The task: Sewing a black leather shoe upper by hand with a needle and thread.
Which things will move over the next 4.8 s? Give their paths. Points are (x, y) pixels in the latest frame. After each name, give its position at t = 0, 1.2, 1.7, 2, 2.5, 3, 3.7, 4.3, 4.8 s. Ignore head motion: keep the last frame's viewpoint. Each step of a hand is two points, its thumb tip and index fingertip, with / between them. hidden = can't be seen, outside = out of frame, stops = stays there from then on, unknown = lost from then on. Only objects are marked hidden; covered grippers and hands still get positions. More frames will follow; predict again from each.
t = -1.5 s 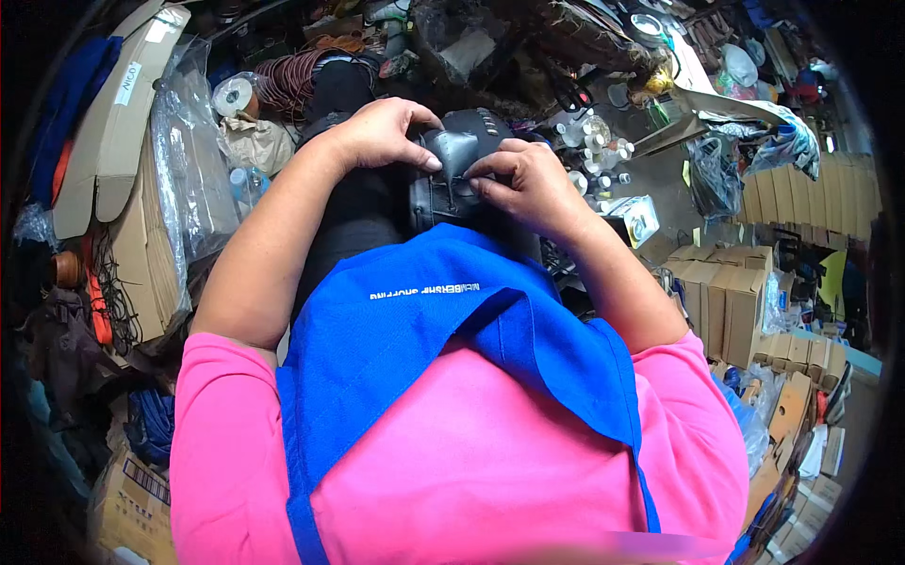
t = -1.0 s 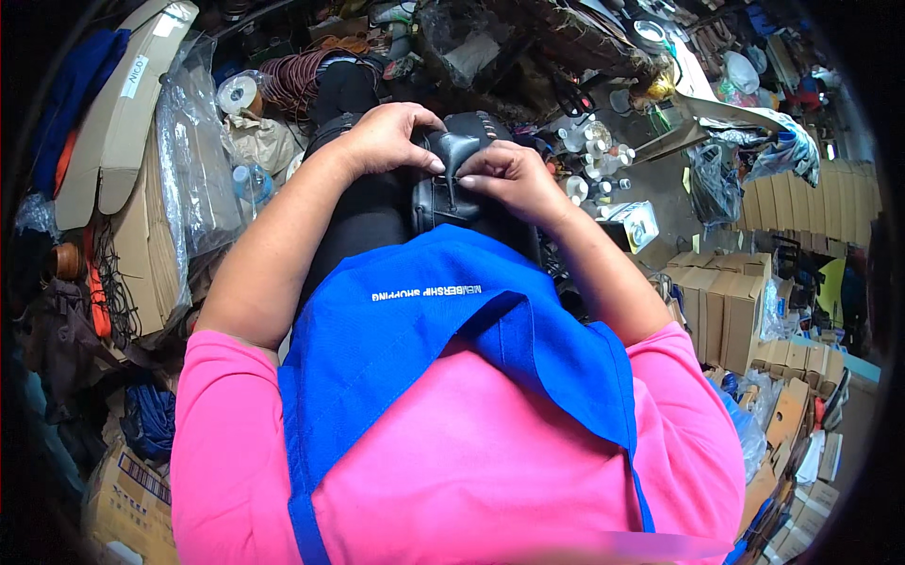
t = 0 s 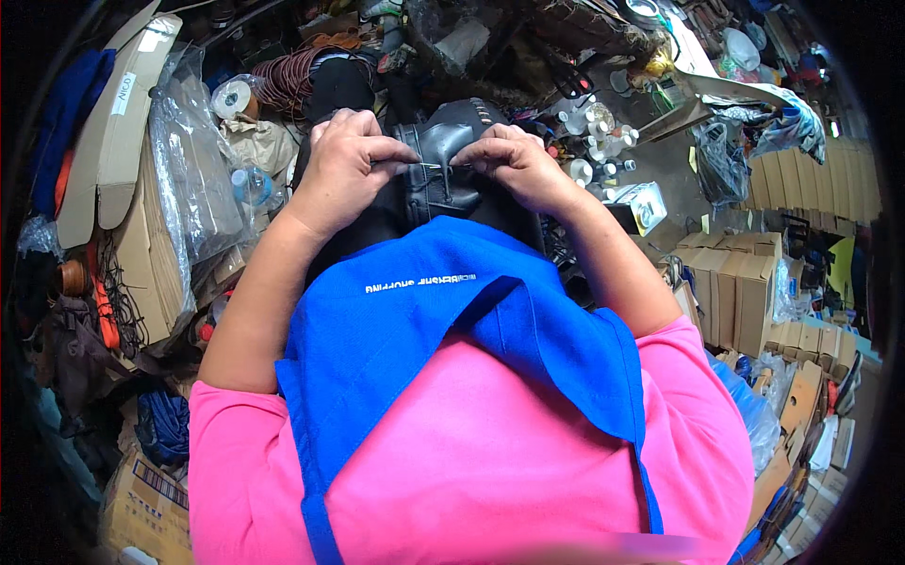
metal sewing needle: (423, 164) (456, 163) (452, 164) (453, 166) (454, 166) (445, 165) (450, 165) stops
long black sewing thread: (423, 181) (422, 178) (428, 181) (429, 181) (473, 171) (463, 165) (448, 156) (442, 162) (438, 167)
left hand: (395, 169)/(409, 155) (400, 166)/(421, 155) (412, 178)/(420, 161) (416, 177)/(418, 157) (417, 175)/(418, 156) (408, 174)/(419, 154) stops
right hand: (482, 170)/(459, 161) (473, 173)/(458, 152) (457, 180)/(453, 155) (455, 177)/(454, 162) (480, 178)/(464, 159) (472, 174)/(459, 162) (480, 122)/(475, 111) (459, 167)/(450, 156) (467, 178)/(471, 163)

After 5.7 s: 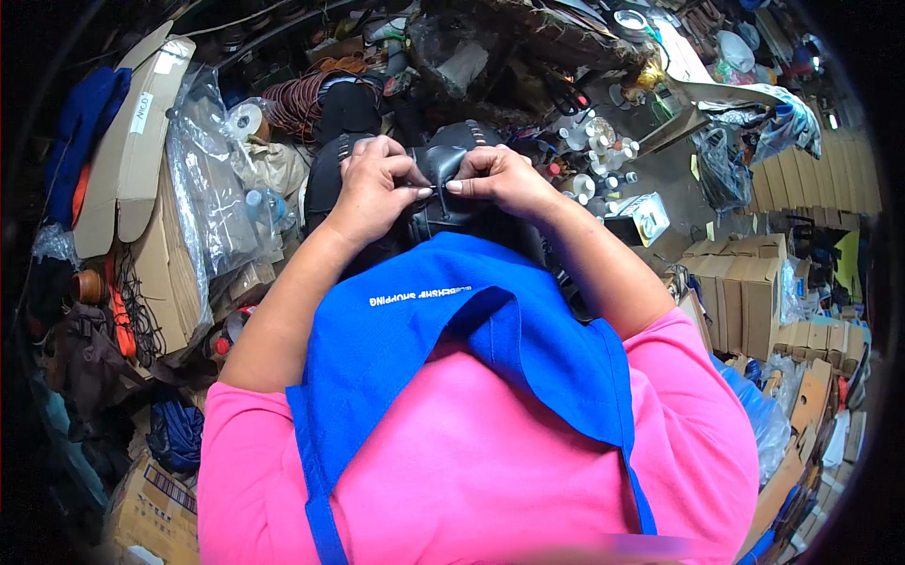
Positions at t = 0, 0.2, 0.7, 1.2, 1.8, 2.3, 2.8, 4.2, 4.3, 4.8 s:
metal sewing needle: (447, 188) (458, 176) (498, 139) (537, 104) (627, 150) hidden hidden hidden hidden (470, 192)
long black sewing thread: (436, 184) (434, 183) (438, 191) (393, 185) (394, 186) (396, 186) (384, 191) (404, 190) stops
left hand: (414, 188)/(413, 178) (404, 193)/(397, 186) (394, 197)/(408, 191) (198, 163)/(203, 158) (96, 264)/(94, 249) (285, 208)/(283, 165) (205, 221)/(183, 253) (401, 185)/(424, 146) (415, 180)/(428, 145) (420, 173)/(433, 142)
right hand: (450, 190)/(459, 190) (465, 186)/(478, 190) (477, 189)/(466, 185) (553, 96)/(544, 98) (636, 161)/(632, 147) (548, 190)/(547, 155) (574, 160)/(591, 170) (457, 176)/(458, 133) (456, 173)/(460, 131) (493, 190)/(485, 181)

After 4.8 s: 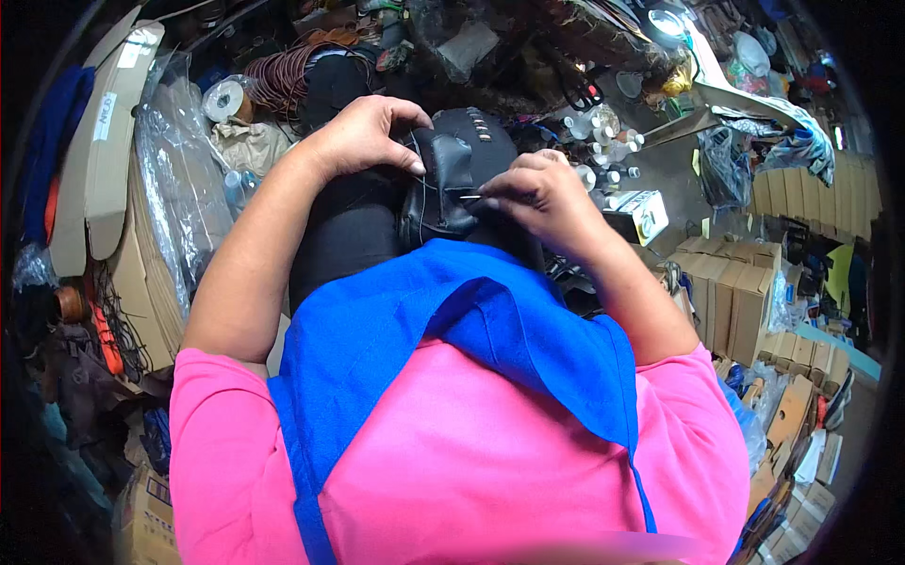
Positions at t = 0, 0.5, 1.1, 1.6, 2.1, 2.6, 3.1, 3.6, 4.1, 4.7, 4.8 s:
metal sewing needle: hidden hidden hidden hidden hidden hidden (409, 176) (417, 186) (426, 184) (437, 176) (441, 176)
metal sewing needle: (471, 196) (463, 178) (475, 189) (468, 179) (461, 178) (449, 177) (430, 182) (429, 187) (447, 183) (419, 174) (420, 174)
left hand: (415, 172)/(431, 136) (416, 172)/(432, 131) (420, 169)/(430, 128) (419, 172)/(432, 129) (422, 170)/(429, 129) (428, 167)/(425, 133) (368, 186)/(394, 163) (382, 190)/(400, 179) (396, 187)/(410, 179) (415, 188)/(416, 169) (415, 185)/(415, 166)
right hand: (496, 197)/(489, 186) (482, 183)/(481, 170) (497, 191)/(502, 180) (476, 185)/(483, 174) (475, 185)/(467, 174) (464, 184)/(460, 174) (479, 203)/(457, 182) (476, 185)/(453, 177) (466, 190)/(451, 178) (443, 184)/(445, 168) (442, 182)/(446, 168)

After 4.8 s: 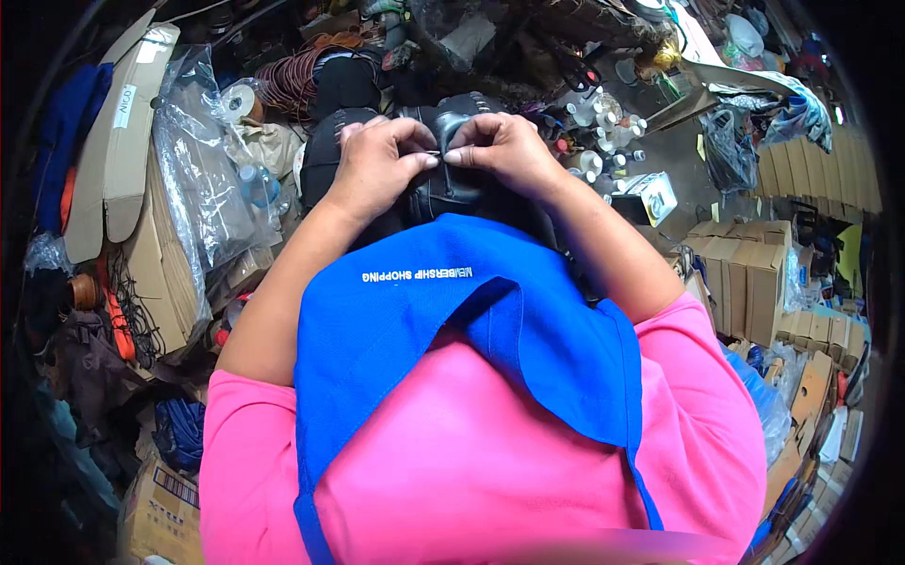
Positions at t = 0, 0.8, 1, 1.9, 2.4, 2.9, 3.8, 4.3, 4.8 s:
metal sewing needle: (450, 155) (544, 146) (569, 145) (755, 215) hidden hidden (471, 153) (458, 154) (458, 155)
long black sewing thread: (432, 172) (433, 164) (401, 163) (399, 151) (415, 173) (407, 169) (429, 175) stops
left hand: (425, 163)/(425, 145) (376, 175)/(396, 171) (231, 204)/(232, 198) unknown
right hand: (451, 160)/(454, 148) (487, 163)/(480, 158) (575, 141)/(571, 140) (746, 209)/(747, 201) (502, 173)/(513, 172) (583, 158)/(613, 170) (484, 162)/(481, 149) (477, 163)/(465, 148) (476, 159)/(465, 150)

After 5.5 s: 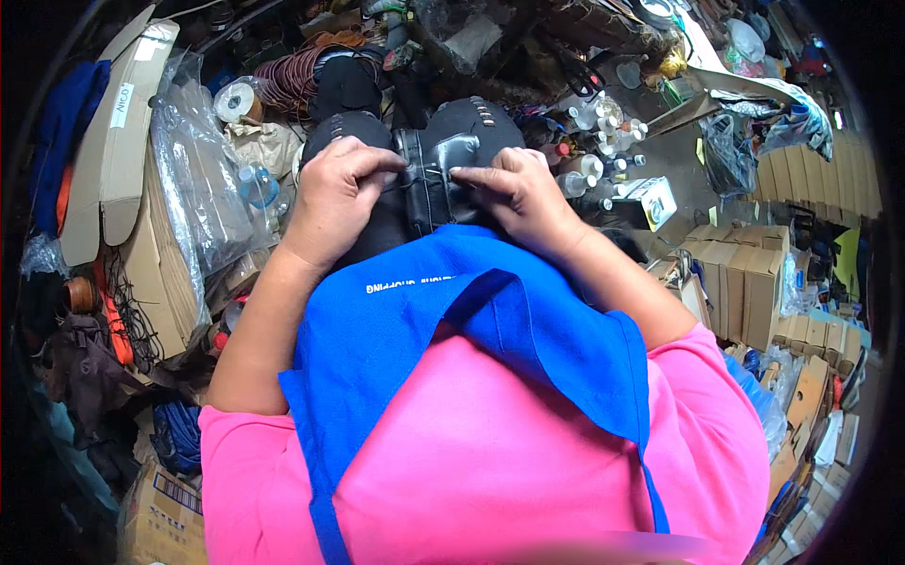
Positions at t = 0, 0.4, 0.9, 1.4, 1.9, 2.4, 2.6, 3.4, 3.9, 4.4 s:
metal sewing needle: hidden (422, 174) (428, 176) (418, 172) (424, 176) (426, 168) (427, 170) (440, 170) (454, 165) (474, 162)
long black sewing thread: (417, 181) (426, 189) (428, 189) (425, 186) (426, 189) (425, 187) (427, 187) (430, 181) (433, 177) (437, 174)
left hand: (382, 177)/(398, 156) (388, 180)/(404, 164) (394, 190)/(413, 178) (375, 182)/(397, 168) (388, 185)/(411, 173) (397, 173)/(416, 165) (397, 173)/(415, 167) (421, 182)/(418, 165) (400, 167)/(398, 158) (395, 176)/(397, 163)
right hand: (483, 196)/(457, 176) (481, 167)/(460, 162) (478, 179)/(458, 167) (485, 172)/(462, 164) (484, 171)/(460, 165) (472, 172)/(455, 162) (476, 175)/(459, 161) (446, 174)/(449, 164) (461, 168)/(471, 170) (481, 166)/(487, 164)

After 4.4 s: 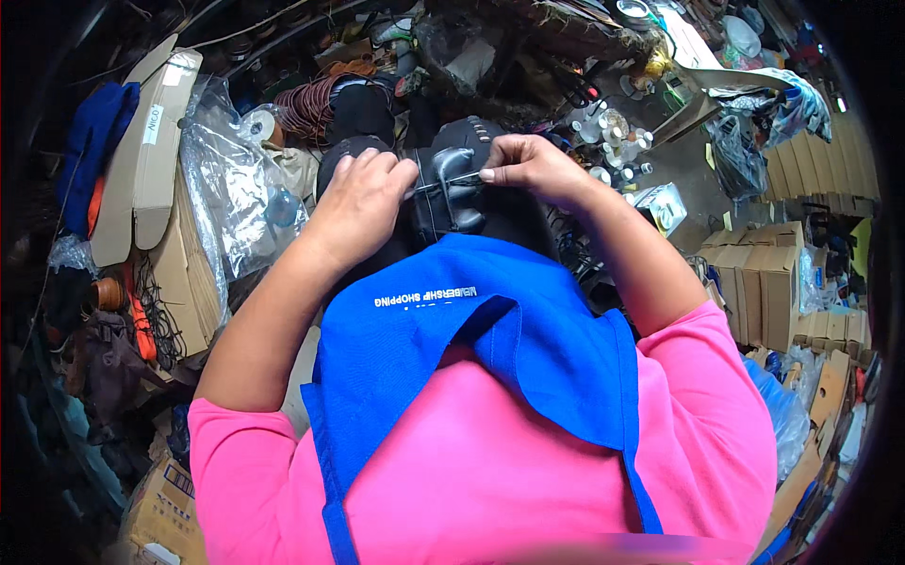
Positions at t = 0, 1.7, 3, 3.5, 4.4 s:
long black sewing thread: (436, 185) (384, 202) (423, 191) stops
left hand: (401, 191)/(402, 178) (65, 276)/(56, 256) (393, 171)/(403, 120) (425, 181)/(436, 152) (429, 183)/(436, 153)
right hand: (480, 178)/(486, 176) (732, 182)/(733, 169) (493, 156)/(479, 126) (516, 182)/(491, 169) (479, 182)/(468, 173)

